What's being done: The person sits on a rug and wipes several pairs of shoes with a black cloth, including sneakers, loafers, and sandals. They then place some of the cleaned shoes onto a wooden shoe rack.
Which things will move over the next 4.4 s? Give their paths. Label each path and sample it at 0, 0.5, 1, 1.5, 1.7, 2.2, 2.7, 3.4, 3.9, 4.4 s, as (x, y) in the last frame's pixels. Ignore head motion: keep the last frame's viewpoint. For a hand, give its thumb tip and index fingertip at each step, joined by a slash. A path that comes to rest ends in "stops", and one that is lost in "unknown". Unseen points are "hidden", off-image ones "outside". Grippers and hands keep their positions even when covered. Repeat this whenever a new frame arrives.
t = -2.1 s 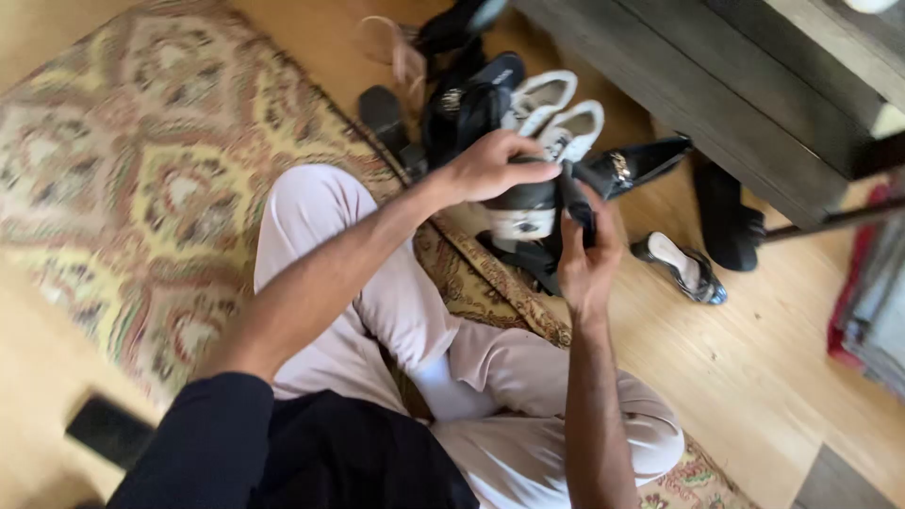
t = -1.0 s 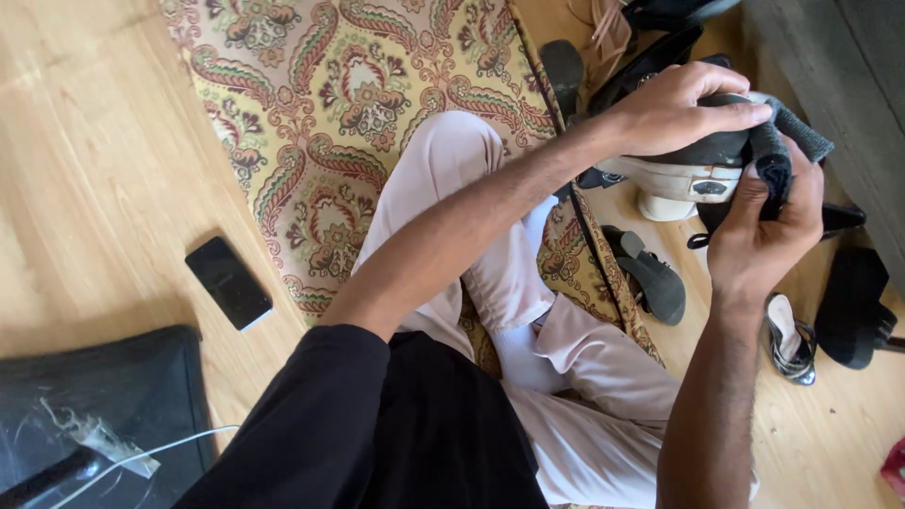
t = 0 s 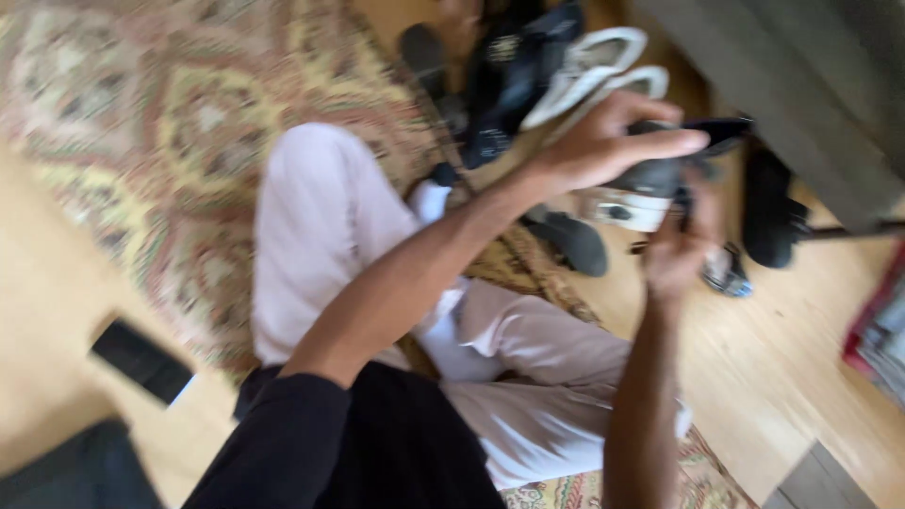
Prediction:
black laceless sneaker with white sole: (636, 184) (734, 194) (699, 212) (662, 205) (649, 206) (658, 209) (644, 208) (673, 201) stops
black cloth: (689, 191) (758, 231) (766, 239) (723, 238) (712, 238) (716, 226) (706, 219) (734, 213) stops
left hand: (699, 138)/(664, 163) (744, 165)/(732, 166) (709, 202)/(710, 190) (692, 206)/(674, 176) (677, 206)/(657, 178) (680, 205)/(658, 192) (664, 199)/(653, 182) (703, 226)/(681, 202) (696, 224)/(683, 204) (695, 221)/(689, 194)
right hand: (674, 196)/(684, 170) (752, 222)/(779, 202) (750, 234)/(785, 213) (710, 224)/(735, 206) (697, 223)/(723, 208) (692, 214)/(723, 201) (680, 207)/(697, 211) (716, 202)/(722, 206) stops

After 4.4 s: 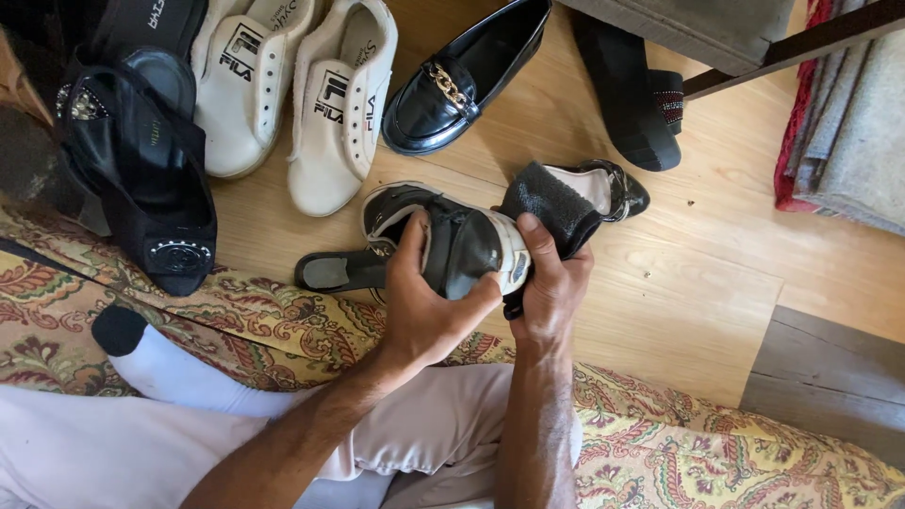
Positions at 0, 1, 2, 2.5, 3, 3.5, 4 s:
black laceless sneaker with white sole: (450, 243) (459, 238) (419, 263) (268, 325) outside outside (36, 271)
black cloth: (550, 212) (546, 216) (507, 232) (357, 287) (42, 242) outside (1, 281)
left hand: (489, 275)/(467, 227) (473, 260)/(468, 235) (461, 253)/(435, 230) (274, 289)/(279, 275) outside outside outside
right hand: (518, 207)/(529, 205) (513, 213)/(527, 200) (482, 235)/(501, 201) (330, 297)/(337, 252) (113, 272)/outside outside outside

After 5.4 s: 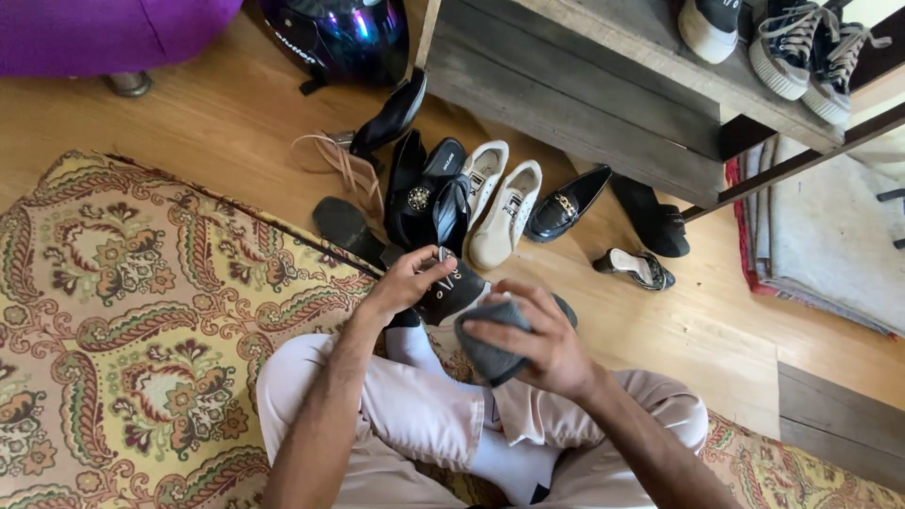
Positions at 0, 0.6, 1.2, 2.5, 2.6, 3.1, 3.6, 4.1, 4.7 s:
black laceless sneaker with white sole: (450, 290) (426, 311) (406, 324) (423, 294) (433, 289) (483, 288) (472, 296) (477, 285) (468, 271)
black cloth: (493, 339) (481, 310) (482, 290) (515, 282) (524, 287) (525, 337) (519, 337) (539, 319) (497, 292)
left hand: (460, 264)/(454, 270) (438, 270)/(432, 274) (420, 288)/(420, 284) (408, 253)/(409, 254) (417, 248)/(417, 252) (465, 275)/(468, 268) (472, 303)/(462, 282) (462, 275)/(469, 278) (469, 280)/(474, 276)
right hand: (483, 350)/(466, 330) (462, 306)/(456, 284) (493, 309)/(461, 283) (517, 286)/(503, 264) (524, 288)/(516, 258) (548, 309)/(541, 291) (507, 310)/(517, 302) (519, 281)/(528, 270) (499, 309)/(485, 289)

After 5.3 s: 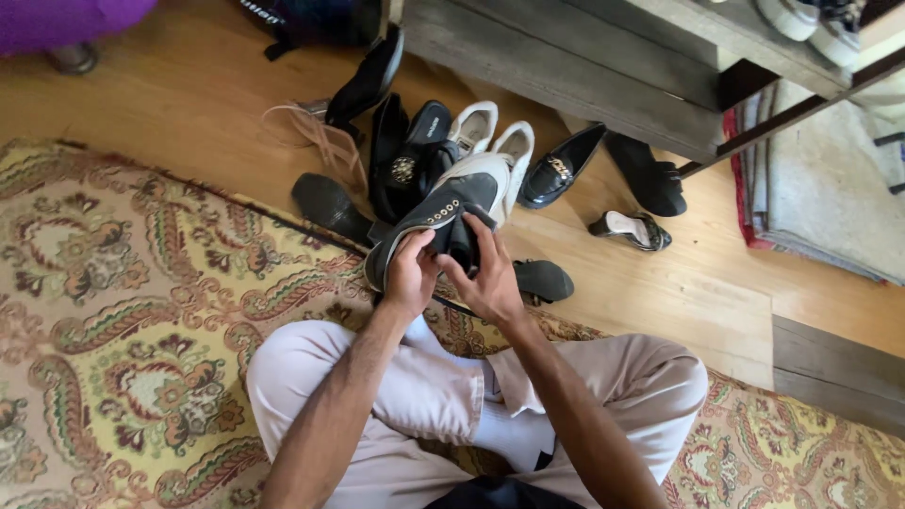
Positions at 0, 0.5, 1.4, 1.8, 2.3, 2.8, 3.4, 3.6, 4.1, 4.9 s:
black laceless sneaker with white sole: (441, 215) (419, 214) (414, 213) (433, 218) (506, 250) (597, 249) (607, 225) (605, 229) (619, 134) (571, 130)
black cloth: (464, 243) (432, 238) (425, 252) (551, 247) (582, 245) (561, 224) stops
left hand: (430, 230)/(434, 230) (417, 220)/(420, 222) (400, 223)/(413, 221) (419, 229)/(413, 243) (507, 260)/(496, 244) (621, 240)/(591, 229) (631, 227)/(611, 206) (633, 229)/(618, 205) (665, 99)/(635, 75) (568, 182)/(543, 119)
right hand: (446, 250)/(464, 204) (436, 260)/(421, 239) (430, 271)/(419, 267) (541, 258)/(539, 243) (586, 254)/(577, 234) (641, 263)/(616, 261) (613, 283)/(596, 288) (610, 286)/(594, 298) (623, 213)/(601, 226) (557, 223)/(554, 215)

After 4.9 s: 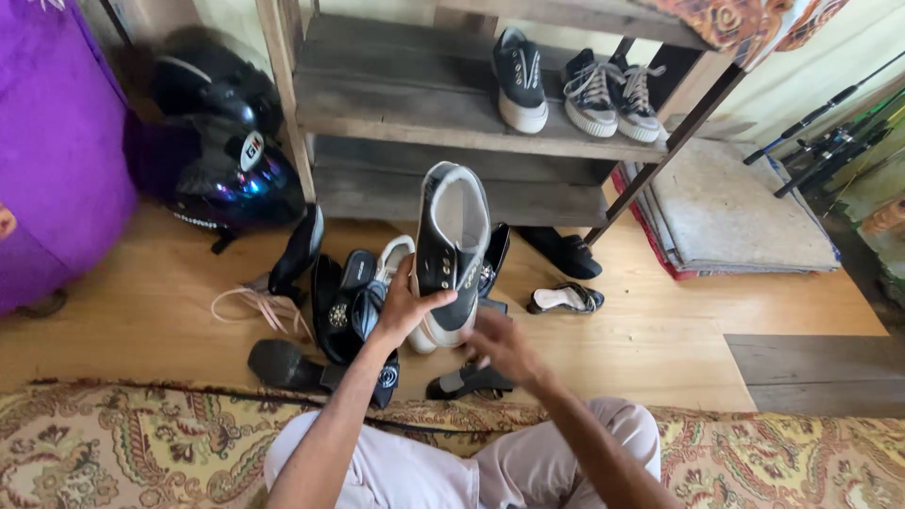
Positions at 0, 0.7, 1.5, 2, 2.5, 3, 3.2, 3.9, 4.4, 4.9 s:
black laceless sneaker with white sole: (451, 254) (453, 311) (449, 316) (470, 328) (477, 347) (467, 330) (460, 321) (460, 231) (482, 111) (481, 92)
left hand: (459, 295)/(430, 250) (434, 348)/(427, 307) (428, 349)/(421, 313) (438, 354)/(436, 317) (456, 376)/(465, 339) (450, 344)/(457, 318) (441, 332)/(446, 309) (454, 310)/(416, 254) (495, 186)/(465, 123) (496, 122)/(473, 85)
right hand: (460, 331)/(459, 323) (468, 303)/(458, 300) (492, 270)/(493, 268) (518, 316)/(513, 305) (487, 357)/(492, 350) (488, 335)/(482, 331) (475, 339)/(474, 322) (465, 230)/(473, 221) (480, 99)/(483, 87) (479, 62)/(481, 60)

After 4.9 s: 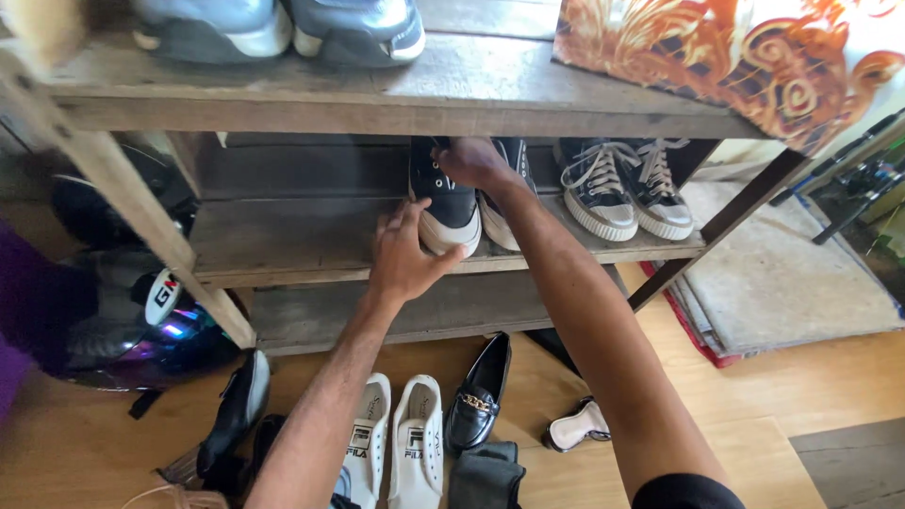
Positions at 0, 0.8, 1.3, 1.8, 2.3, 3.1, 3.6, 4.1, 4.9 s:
black cloth: (485, 476) (485, 476) (485, 476) (485, 476) (485, 476) (485, 476) (490, 503) (493, 495) (519, 487)
left hand: (465, 249)/(431, 197) (438, 273)/(411, 231) outside outside outside outside (427, 479)/(418, 454) (431, 462)/(418, 432) outside
right hand: (441, 151)/(444, 146) (478, 249)/(476, 200) (492, 456)/(483, 425) outside outside outside (522, 508)/(543, 461) (520, 507)/(526, 467) (559, 499)/(570, 466)

